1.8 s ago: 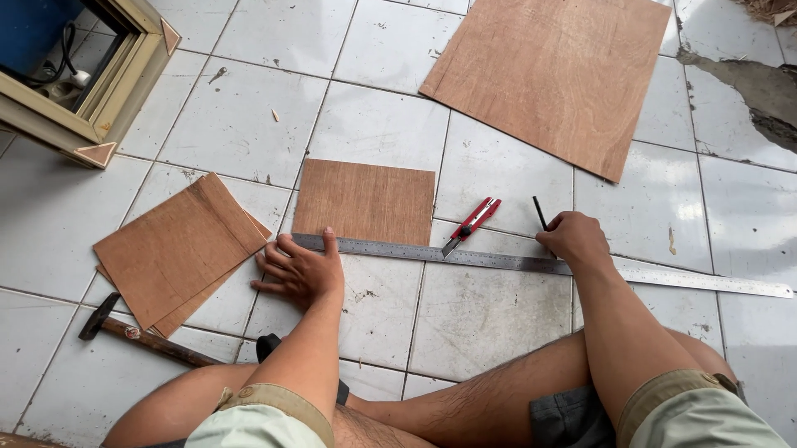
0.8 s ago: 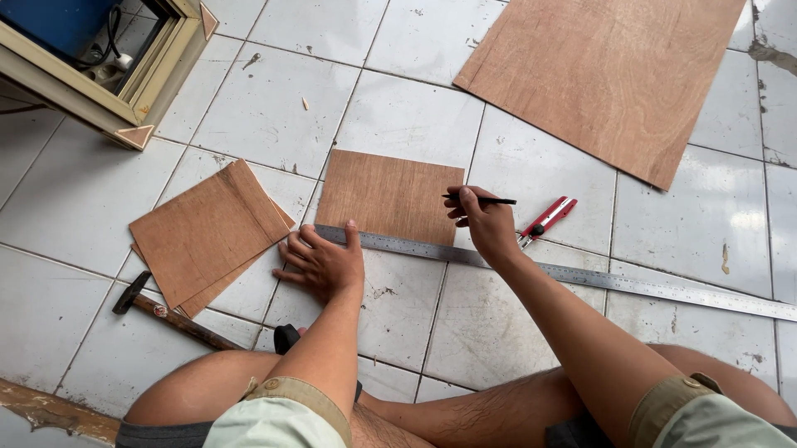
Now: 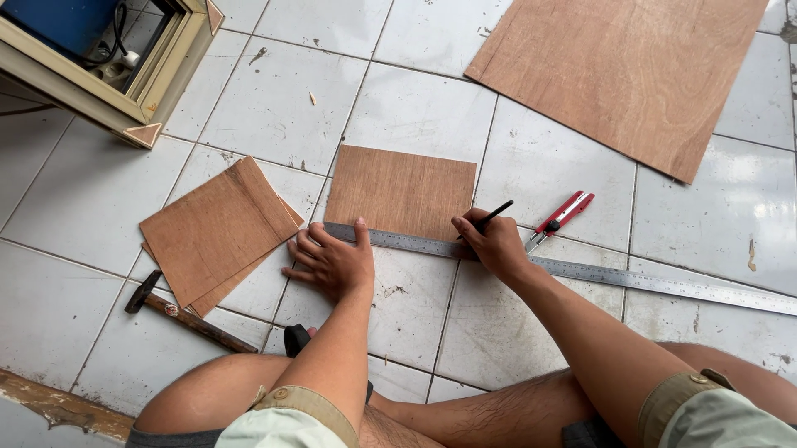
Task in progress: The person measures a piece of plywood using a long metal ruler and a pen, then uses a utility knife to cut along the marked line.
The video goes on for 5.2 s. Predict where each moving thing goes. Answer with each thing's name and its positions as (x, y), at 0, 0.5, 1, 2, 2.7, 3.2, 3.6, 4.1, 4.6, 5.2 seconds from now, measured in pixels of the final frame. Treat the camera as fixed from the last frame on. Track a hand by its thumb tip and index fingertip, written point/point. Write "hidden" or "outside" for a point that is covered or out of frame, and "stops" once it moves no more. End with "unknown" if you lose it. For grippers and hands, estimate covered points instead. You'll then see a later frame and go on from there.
long metal ruler: (570, 270) (570, 270) (570, 270) (570, 270) (581, 271) (601, 247) (597, 243) (590, 250) (582, 259) (583, 265)
black pen: (486, 219) (481, 220) (478, 222) (585, 215) (486, 262) (516, 230) (521, 227) (516, 235) (509, 246) (510, 249)
small rectangular plywood piece: (400, 197) (400, 197) (400, 197) (400, 197) (400, 197) (394, 200) (389, 237) (385, 247) (387, 251) (387, 259)
left hand: (359, 223)/(323, 227) (360, 222)/(324, 227) (359, 223)/(324, 226) (449, 183)/(447, 164) (449, 268)/(441, 270) (438, 262)/(432, 239) (431, 277)/(419, 241) (406, 274)/(389, 227) (359, 202)/(324, 200) (357, 210)/(329, 207)
right hand: (454, 220)/(457, 232) (449, 225)/(454, 236) (449, 224)/(452, 234) (522, 214)/(521, 210) (484, 265)/(474, 241) (511, 233)/(509, 210) (517, 232)/(512, 209) (511, 243)/(506, 222) (503, 253)/(497, 233) (502, 256)/(494, 238)

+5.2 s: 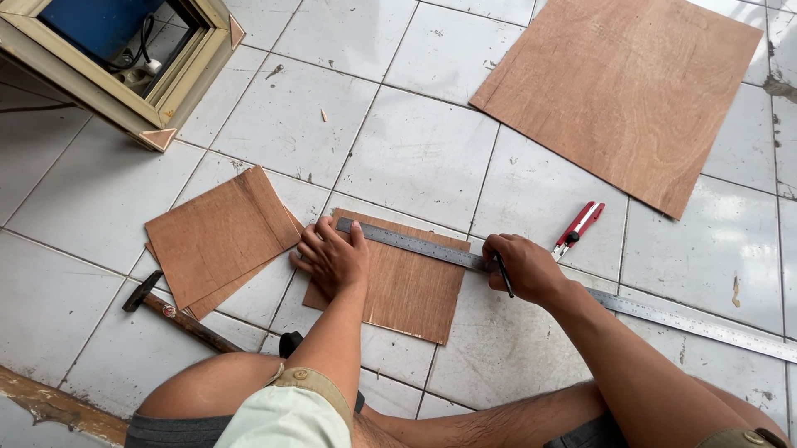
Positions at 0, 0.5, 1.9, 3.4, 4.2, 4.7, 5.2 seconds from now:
long metal ruler: (573, 292) (566, 291) (559, 289) (574, 295) (580, 312) (461, 255) (415, 191)
black pen: (503, 273) (499, 275) (486, 245) (542, 270) (532, 295) (515, 284) (547, 254)
left hand: (356, 227)/(330, 223) (365, 225)/(329, 226) (359, 225)/(328, 227) (528, 291)/(494, 316) (441, 296)/(438, 297) (355, 189)/(395, 207) (416, 315)/(416, 240)
right hand: (495, 279)/(488, 262) (492, 278)/(483, 260) (465, 252)/(461, 249) (528, 290)/(533, 269) (516, 296)/(517, 289) (490, 293)/(499, 278) (514, 265)/(519, 259)

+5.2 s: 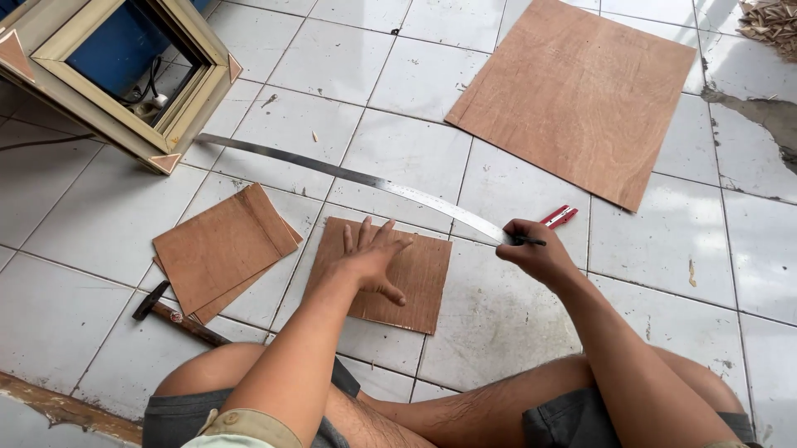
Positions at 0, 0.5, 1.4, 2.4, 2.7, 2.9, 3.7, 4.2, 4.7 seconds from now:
long metal ruler: (405, 192) (405, 147) (404, 194) stops
black pen: (526, 240) (534, 245) (415, 264) (489, 281) (484, 300) (489, 269) stops
small rectangular plywood piece: (379, 274) (385, 262) (369, 250) stops
left hand: (410, 303)/(407, 237) (413, 289)/(389, 226) (396, 260)/(383, 218) (406, 249)/(404, 230) (406, 243)/(404, 226) (407, 239)/(403, 221) (416, 245)/(405, 214) stops
right hand: (498, 253)/(502, 248) (503, 253)/(500, 247) (411, 276)/(424, 249) (489, 286)/(484, 270) (491, 295)/(484, 272) (425, 302)/(454, 301) (432, 311)/(445, 302) stops

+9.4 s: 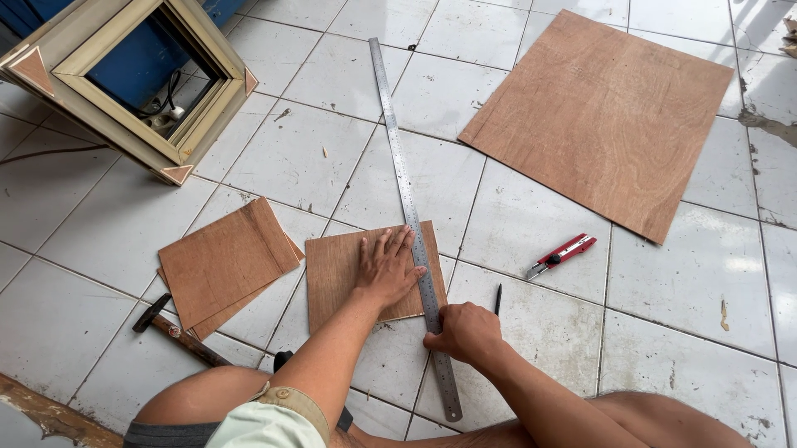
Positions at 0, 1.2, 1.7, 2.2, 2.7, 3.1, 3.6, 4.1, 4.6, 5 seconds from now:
red utility knife: (562, 255) (562, 255) (562, 255) (557, 264) (479, 242) (437, 235) (433, 243) (443, 314) (448, 349) (442, 249)
left hand: (423, 266)/(411, 234) (427, 299)/(411, 235) (428, 304)/(412, 237) stops
right hand: (428, 337)/(447, 331) (426, 337)/(448, 331) (463, 303)/(472, 303) (558, 274)/(565, 260) (465, 240)/(465, 246) (431, 228)/(438, 244) (423, 244)/(433, 255) (438, 316)/(449, 327) (446, 349)/(453, 363) (435, 246)/(442, 261)

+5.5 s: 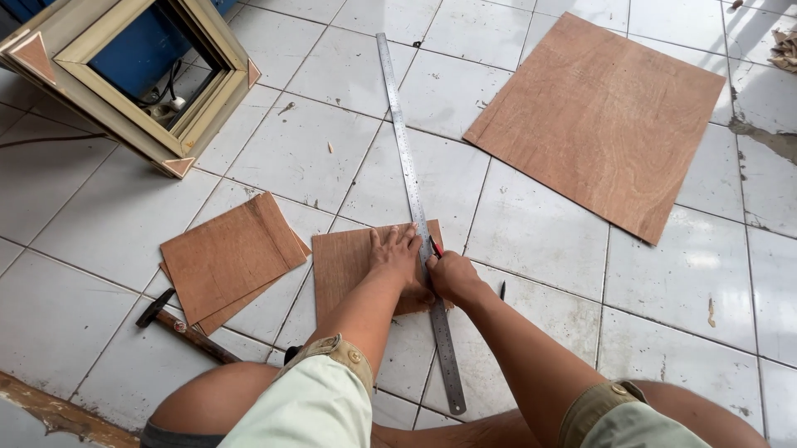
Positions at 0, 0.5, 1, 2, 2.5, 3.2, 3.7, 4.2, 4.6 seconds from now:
long metal ruler: (416, 213) (416, 213) (416, 213) (416, 213) (416, 213) (426, 232) (451, 214) (477, 190) (480, 189)
red utility knife: (440, 258) (466, 350) (453, 236) (470, 291) (444, 235) (466, 334) (524, 279) (573, 271) (581, 256)
left hand: (428, 295)/(422, 240) (438, 300)/(421, 242) (431, 289)/(427, 239) (442, 297)/(424, 239) (436, 293)/(427, 236) (435, 325)/(424, 280) (420, 320)/(410, 291) (419, 278)/(394, 253) (383, 247)/(347, 240)
right hand: (433, 260)/(444, 272) (457, 352)/(465, 366) (444, 235)/(452, 249) (459, 292)/(466, 310) (433, 236)/(444, 248) (451, 346)/(472, 345) (499, 315)/(528, 295) (556, 290)/(578, 285) (579, 268)/(595, 264)

